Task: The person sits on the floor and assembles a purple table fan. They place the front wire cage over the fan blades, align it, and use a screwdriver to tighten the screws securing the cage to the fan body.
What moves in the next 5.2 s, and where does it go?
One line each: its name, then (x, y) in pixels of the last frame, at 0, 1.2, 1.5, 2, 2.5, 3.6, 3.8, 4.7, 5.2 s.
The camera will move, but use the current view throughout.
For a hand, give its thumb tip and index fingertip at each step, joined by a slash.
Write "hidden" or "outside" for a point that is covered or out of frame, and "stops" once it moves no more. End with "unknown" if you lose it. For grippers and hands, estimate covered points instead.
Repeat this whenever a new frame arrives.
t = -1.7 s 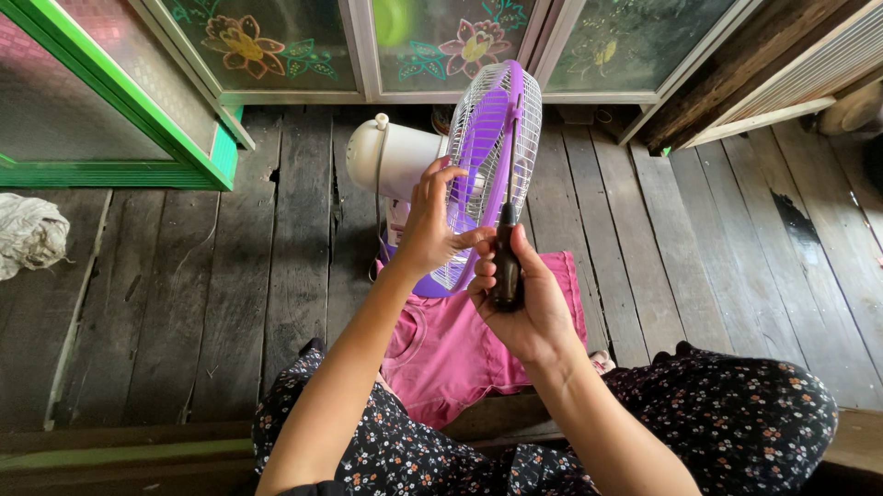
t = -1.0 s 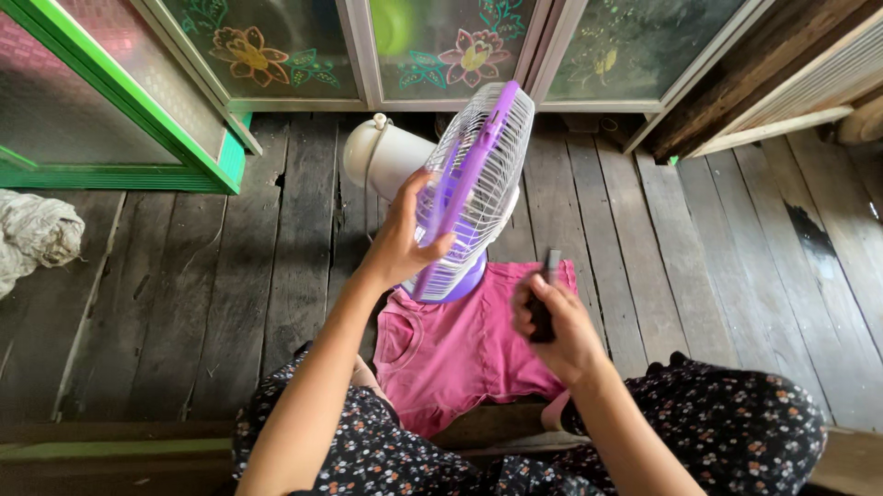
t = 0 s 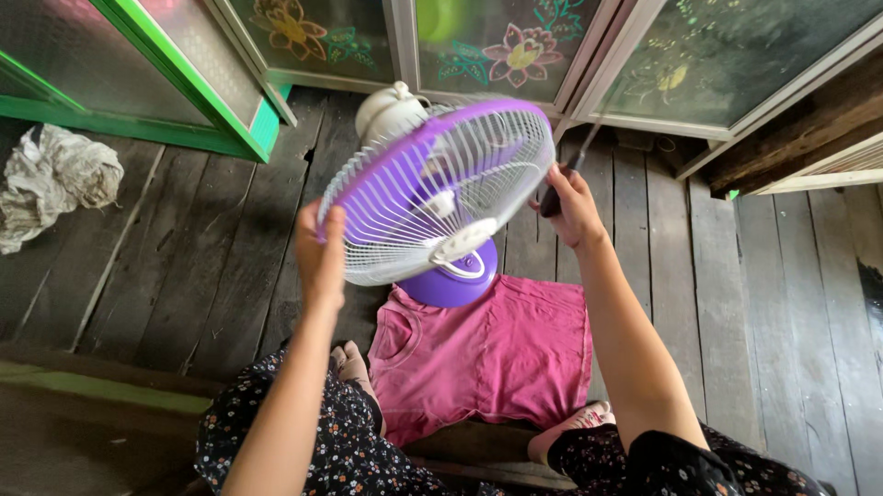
purple and white table fan: (436, 197) (502, 204) (497, 216) (490, 237) (478, 244) (461, 255) (457, 248) (458, 239) (462, 240)
dark-handled screwdriver: (570, 171) (668, 238) (661, 248) (696, 260) (590, 169) (357, 187) (351, 230) (370, 217) (373, 219)
left hand: (338, 209)/(331, 199) (422, 229)/(373, 179) (416, 256)/(367, 196) (480, 213)/(478, 181) (492, 225)/(492, 206) (355, 202)/(368, 196) (363, 228)/(363, 215) (383, 222)/(396, 217) (391, 230)/(395, 224)
right hand: (553, 167)/(547, 165) (645, 227)/(648, 231) (633, 241)/(632, 244) (653, 259)/(657, 267) (567, 221)/(593, 216) (499, 226)/(514, 197) (501, 234)/(505, 208) (510, 239)/(512, 213) (510, 240)/(512, 215)

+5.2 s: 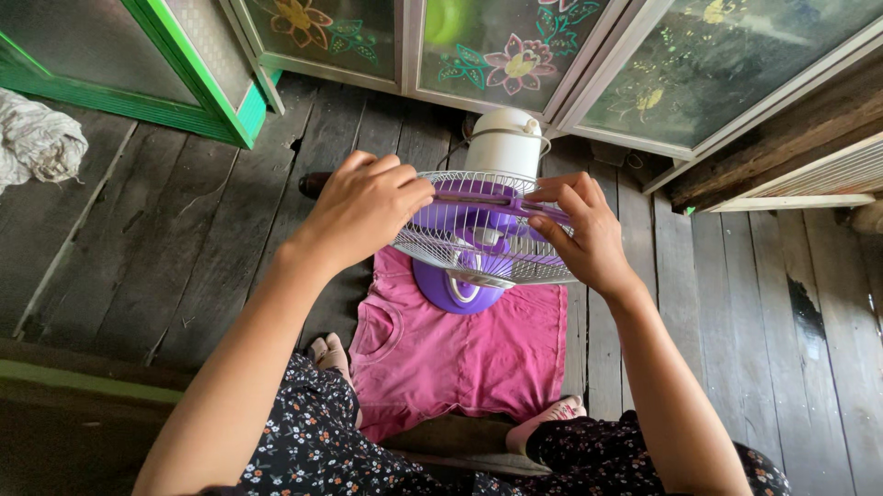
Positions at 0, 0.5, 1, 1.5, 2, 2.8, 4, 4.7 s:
dark-handled screwdriver: (403, 193) (409, 195) (408, 176) (408, 194) (404, 195) (412, 188) (410, 188) (407, 195)
left hand: (420, 204)/(423, 199) (423, 205)/(427, 198) (427, 193)/(421, 189) (421, 203)/(408, 200) (414, 202)/(415, 197) (364, 173)/(367, 188) (365, 176)/(366, 175) (360, 170)/(358, 189)
right hand: (529, 221)/(532, 199) (530, 225)/(534, 201) (527, 224)/(530, 201) (525, 223)/(529, 201) (482, 203)/(486, 195) (531, 219)/(534, 191) (529, 225)/(534, 204) (526, 228)/(530, 208)

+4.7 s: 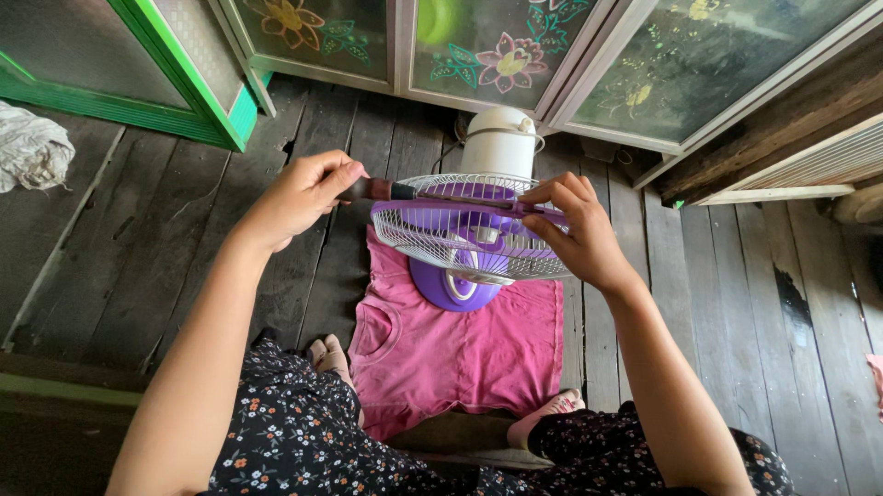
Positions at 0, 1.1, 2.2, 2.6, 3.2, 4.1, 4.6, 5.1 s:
purple and white table fan: (480, 216) (479, 217) (478, 218) (479, 217) (478, 218) (483, 217) (498, 207) (488, 196)
dark-handled screwdriver: (406, 193) (407, 192) (407, 191) (407, 190) (405, 197) (324, 267) (456, 351) (469, 337)
left hand: (360, 169)/(357, 188) (364, 173)/(367, 180) (368, 177)/(365, 179) (367, 173)/(365, 180) (366, 177)/(367, 184) (297, 231)/(299, 235) (451, 338)/(441, 342) (461, 332)/(456, 333)
right hand: (525, 222)/(529, 203) (525, 224)/(528, 204) (524, 225)/(525, 204) (524, 224)/(526, 204) (522, 226)/(525, 206) (522, 225)/(526, 195) (557, 226)/(560, 205) (553, 227)/(557, 209)

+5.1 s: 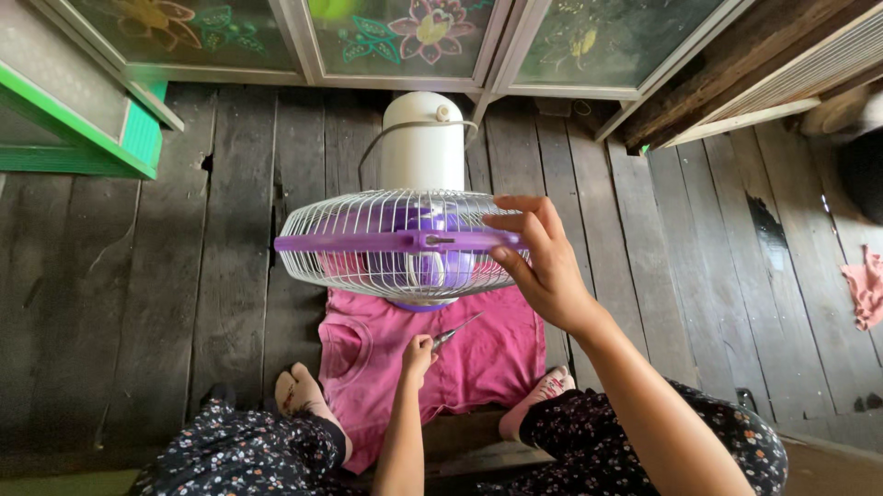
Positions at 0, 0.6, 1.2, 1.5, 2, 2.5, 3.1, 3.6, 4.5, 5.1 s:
purple and white table fan: (411, 220) (408, 217) (411, 209) (414, 190) (413, 177) (425, 205) (428, 209) (429, 218) stops
left hand: (435, 333)/(431, 333) (452, 276)/(428, 250) (438, 292)/(434, 271) (434, 296)/(436, 279) (491, 306)/(493, 299) (384, 80)/(378, 54) (394, 81)/(381, 68) (416, 125)/(389, 86) (479, 177)/(470, 106) (478, 181)/(471, 109)
right hand: (493, 246)/(496, 222) (450, 281)/(477, 181) (457, 230)/(477, 138) (460, 159)/(473, 73) (440, 135)/(463, 54) (456, 81)/(471, 77) (439, 107)/(468, 73) (438, 137)/(471, 87) (530, 145)/(530, 128) (554, 180)/(555, 164)

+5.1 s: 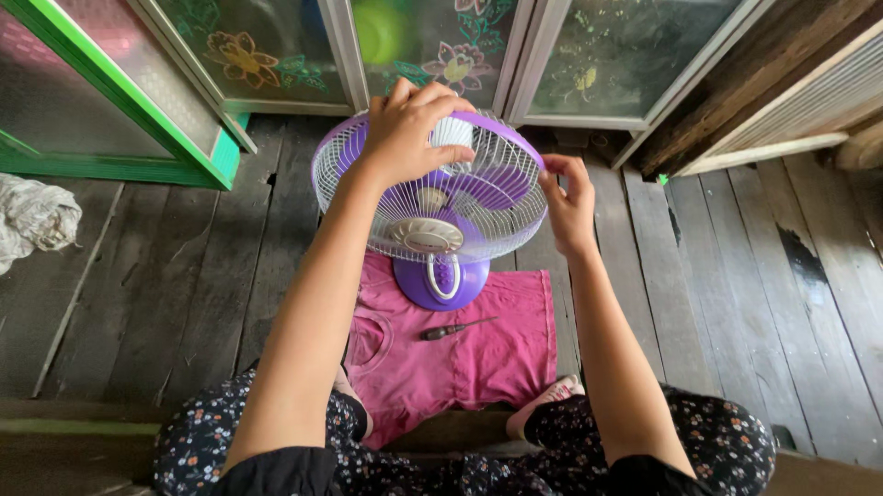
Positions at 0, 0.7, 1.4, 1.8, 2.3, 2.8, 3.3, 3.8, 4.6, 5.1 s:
left hand: (470, 162)/(466, 110) (469, 168)/(466, 117) (470, 171)/(464, 119) (471, 172)/(466, 121) (477, 173)/(468, 120) (463, 165)/(456, 109) (315, 176)/(317, 158) (324, 181)/(322, 172) (328, 215)/(331, 201) (345, 230)/(346, 220)
right hand: (539, 172)/(539, 160) (542, 191)/(546, 182) (544, 221)/(543, 206) (531, 230)/(536, 221) (515, 244)/(519, 226) (517, 243)/(523, 225) (519, 196)/(546, 164) (507, 201)/(545, 162) stops

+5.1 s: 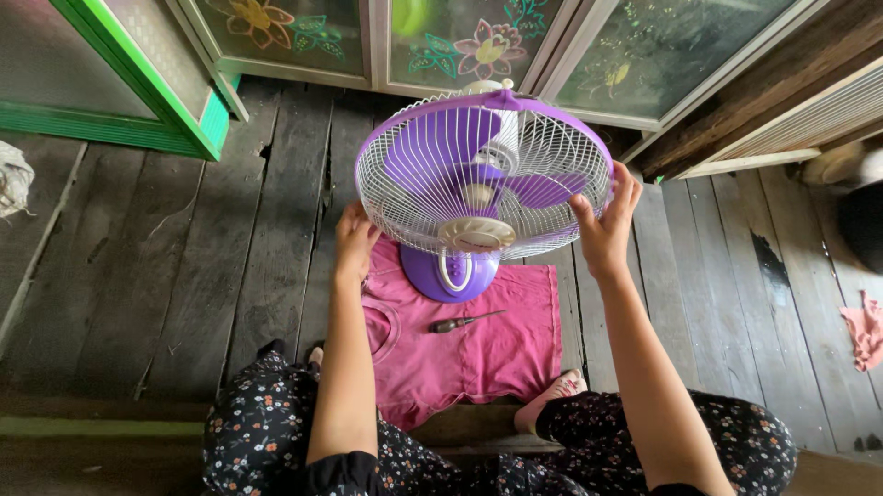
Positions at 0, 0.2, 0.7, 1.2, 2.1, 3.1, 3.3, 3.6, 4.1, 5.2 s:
left hand: (368, 215)/(368, 204) (408, 239)/(408, 225) (429, 244)/(422, 228) (401, 240)/(395, 237) (490, 147)/(460, 101) (472, 124)/(457, 116) (461, 125)/(450, 109) (431, 141)/(427, 125) (393, 148)/(394, 129) (372, 223)/(363, 229)
right hand: (567, 199)/(610, 165) (570, 203)/(610, 168) (568, 202)/(612, 165) (582, 194)/(617, 154) (546, 142)/(561, 116) (575, 146)/(582, 137) (578, 147)/(581, 138) (580, 164)/(582, 140) (597, 181)/(602, 154) (608, 246)/(621, 222)

